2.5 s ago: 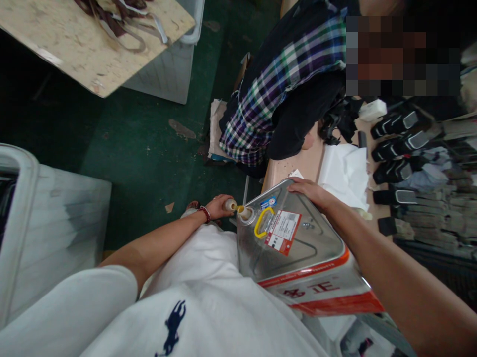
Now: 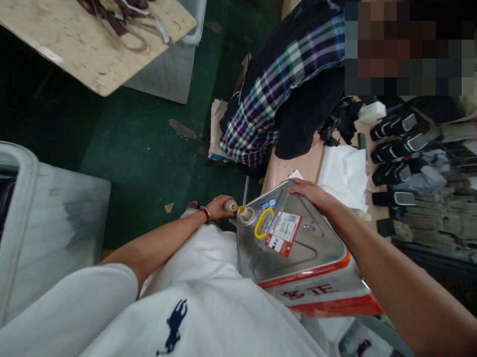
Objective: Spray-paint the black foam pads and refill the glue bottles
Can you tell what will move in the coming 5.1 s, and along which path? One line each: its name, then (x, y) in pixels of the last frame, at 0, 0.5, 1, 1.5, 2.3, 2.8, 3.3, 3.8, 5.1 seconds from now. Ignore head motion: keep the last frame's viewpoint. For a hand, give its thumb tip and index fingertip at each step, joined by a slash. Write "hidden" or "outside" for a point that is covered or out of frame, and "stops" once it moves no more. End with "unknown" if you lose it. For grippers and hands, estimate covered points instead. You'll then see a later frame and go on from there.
large metal glue can with yellow handle: (298, 249) (298, 249) (298, 249) (298, 250) (300, 252) (302, 255) (302, 257) (304, 256) (344, 273)
small plastic glue bottle: (230, 205) (230, 206) (230, 205) (230, 206) (231, 206) (231, 207) (232, 208) (233, 209) (254, 209)
left hand: (233, 216)/(234, 201) (233, 216)/(235, 201) (233, 216)/(235, 201) (233, 216)/(234, 201) (234, 217)/(235, 202) (235, 218)/(236, 203) (236, 219)/(237, 203) (237, 219)/(238, 204) (258, 222)/(259, 204)
right hand: (290, 190)/(285, 188) (290, 190)/(283, 186) (289, 190)/(283, 187) (290, 190)/(285, 187) (294, 192)/(287, 188) (298, 195)/(290, 190) (300, 196)/(292, 190) (301, 197)/(292, 188) (350, 209)/(334, 196)

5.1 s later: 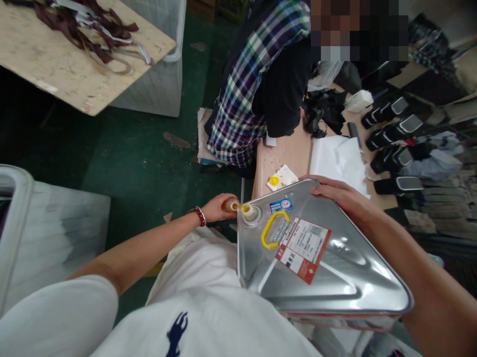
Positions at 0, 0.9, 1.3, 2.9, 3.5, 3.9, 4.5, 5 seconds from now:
large metal glue can with yellow handle: (313, 258) (345, 266) (353, 265) (347, 254) (355, 263) (369, 274) (392, 291) (391, 288)
small plastic glue bottle: (232, 205) (243, 204) (246, 204) (252, 198) (257, 192) (269, 188) (278, 197) (274, 201)
left hand: (237, 218)/(238, 200) (247, 219)/(251, 200) (249, 219)/(254, 200) (242, 207)/(256, 200) (259, 206)/(264, 191) (276, 203)/(278, 185) (281, 214)/(287, 198) (278, 216)/(281, 200)
right hand: (313, 190)/(301, 180) (336, 194)/(324, 183) (342, 194)/(329, 182) (333, 188)/(321, 178) (353, 193)/(338, 182) (378, 201)/(360, 187) (408, 216)/(386, 197) (401, 213)/(381, 195)

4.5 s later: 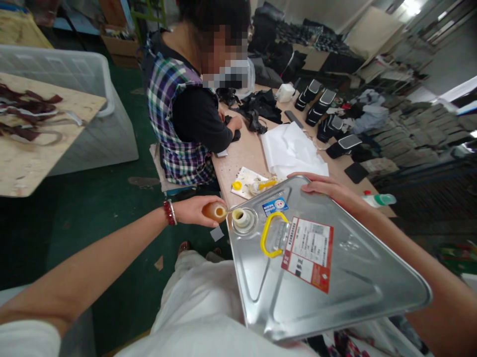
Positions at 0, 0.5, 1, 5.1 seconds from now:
large metal glue can with yellow handle: (315, 260) (316, 257) (316, 256) (395, 286)
small plastic glue bottle: (215, 211) (217, 216) (219, 220) (269, 169)
left hand: (218, 227)/(226, 208) (222, 228)/(226, 211) (225, 231)/(225, 215) (304, 184)/(307, 172)
right hand: (303, 189)/(291, 177) (302, 187)/(290, 176) (300, 187)/(290, 175) (406, 235)/(388, 221)

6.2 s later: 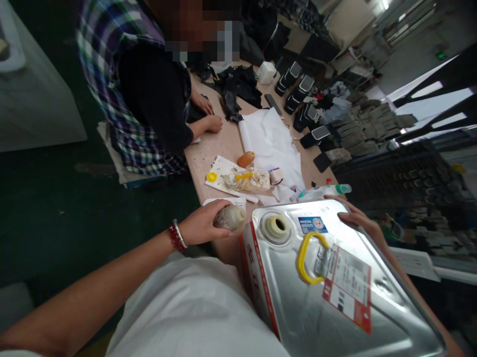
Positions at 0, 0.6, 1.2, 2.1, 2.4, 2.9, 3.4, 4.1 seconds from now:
large metal glue can with yellow handle: hidden (304, 295) (292, 291) (281, 288) (285, 295) (297, 298) (309, 311) (273, 288)
small plastic glue bottle: (230, 217) (184, 236) (176, 232) (132, 233) (142, 227) (204, 221) (205, 238) (160, 239)
left hand: (231, 234)/(235, 210) (183, 255)/(190, 225) (170, 242)/(189, 223) (138, 252)/(144, 221) (146, 249)/(153, 214) (186, 246)/(212, 209) (189, 271)/(211, 225) (165, 256)/(167, 228)

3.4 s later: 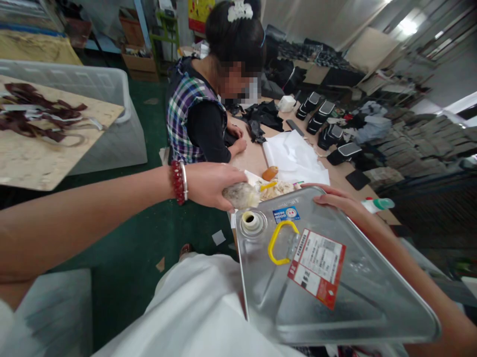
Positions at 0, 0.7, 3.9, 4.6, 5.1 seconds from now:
large metal glue can with yellow handle: (324, 271) (292, 251) (240, 242) (242, 242) (237, 244)
small plastic glue bottle: (241, 195) (203, 220) (192, 235) stops
left hand: (233, 211)/(245, 190) (207, 232)/(208, 214) (195, 245)/(193, 230) stops
right hand: (313, 200)/(304, 187) (272, 192)/(270, 183) (212, 192)/(211, 191) (212, 193)/(213, 190) (209, 194)/(209, 193)

